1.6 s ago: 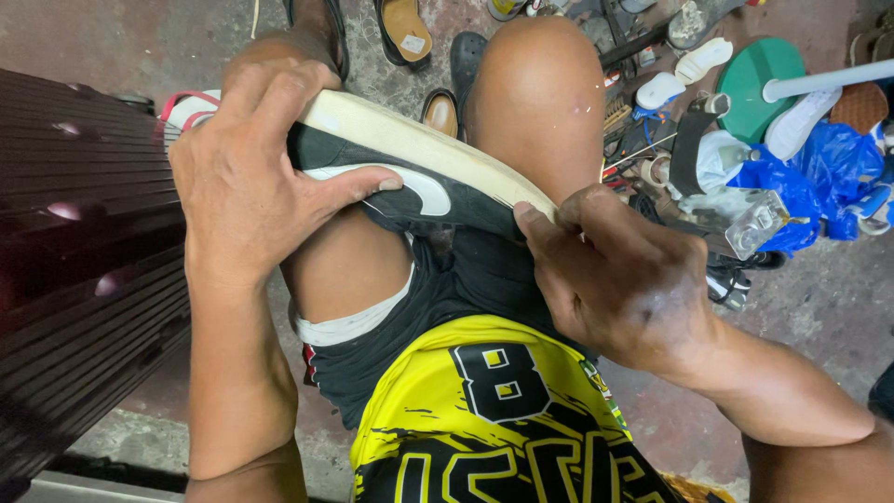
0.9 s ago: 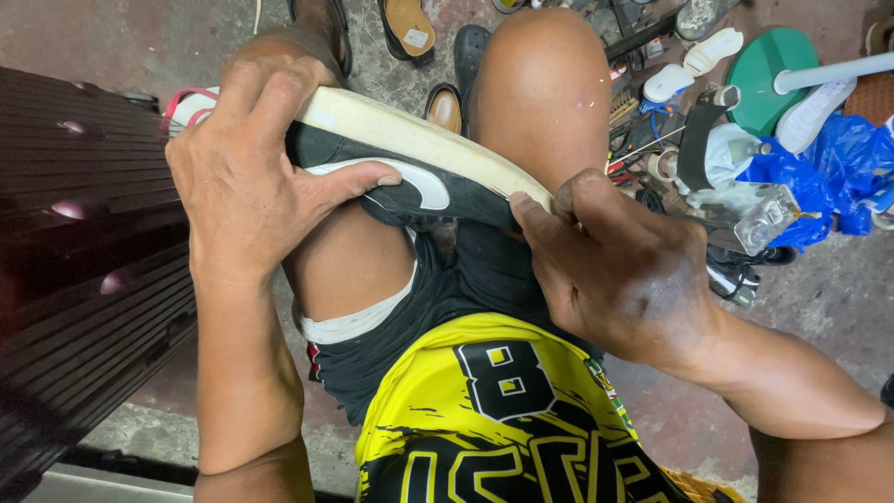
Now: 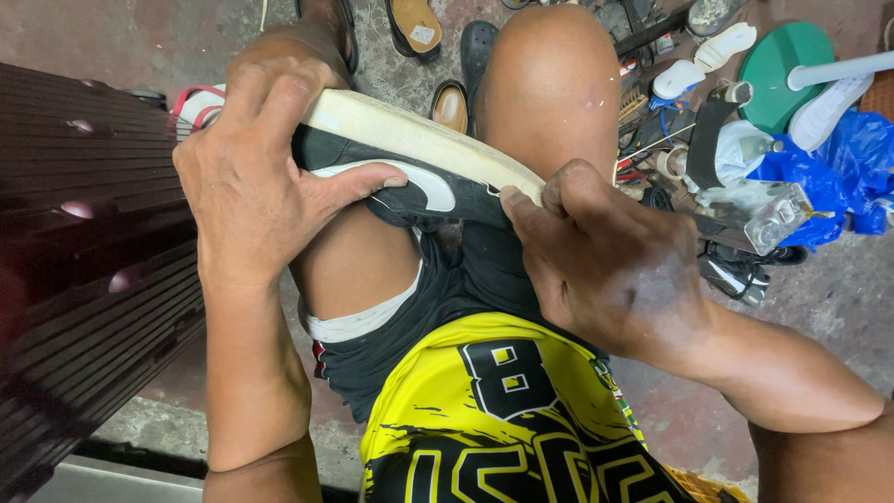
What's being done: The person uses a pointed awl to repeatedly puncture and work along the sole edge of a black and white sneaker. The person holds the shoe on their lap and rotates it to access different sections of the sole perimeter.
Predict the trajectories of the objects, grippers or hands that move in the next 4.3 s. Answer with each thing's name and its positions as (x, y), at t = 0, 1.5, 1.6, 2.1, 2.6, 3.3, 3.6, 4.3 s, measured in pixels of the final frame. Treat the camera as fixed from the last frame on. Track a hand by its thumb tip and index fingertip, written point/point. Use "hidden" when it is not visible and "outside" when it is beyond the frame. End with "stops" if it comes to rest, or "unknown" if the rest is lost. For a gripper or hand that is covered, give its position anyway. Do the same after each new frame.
black and white sneaker: (422, 168) (424, 172) (420, 176) (422, 174) (422, 177) (450, 185) (455, 208) (490, 125)
wooden-handled awl: (545, 210) (558, 221) (541, 220) (525, 209) (511, 198) (626, 219) (615, 229) (667, 75)
left hand: (405, 177)/(320, 86) (404, 189)/(327, 90) (407, 188)/(327, 90) (405, 187)/(327, 91) (407, 187)/(328, 93) (404, 193)/(317, 104) (403, 215)/(308, 159) (434, 126)/(429, 108)
right hand: (525, 230)/(509, 200) (534, 242)/(505, 214) (519, 232)/(497, 210) (500, 218)/(492, 212) (485, 219)/(473, 199) (581, 227)/(605, 163) (554, 252)/(589, 197) (595, 99)/(626, 39)

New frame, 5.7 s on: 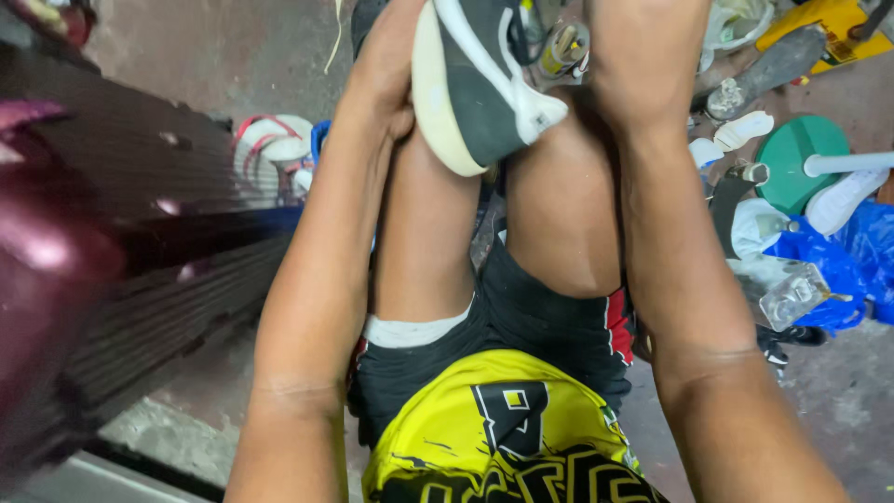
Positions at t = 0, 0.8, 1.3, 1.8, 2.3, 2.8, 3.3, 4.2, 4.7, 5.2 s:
black and white sneaker: (472, 63) (437, 23) (422, 78) (428, 111) (398, 130) (391, 133) stops
wooden-handled awl: hidden (559, 70) (587, 173) (596, 164) (559, 241) (535, 235) (532, 236) stops
left hand: outside/(471, 3) outside (408, 72)/(425, 95) (310, 79)/(336, 56) (313, 76)/(255, 38) (320, 83)/(250, 37) (324, 84)/(250, 41) (319, 96)/(242, 54) stops

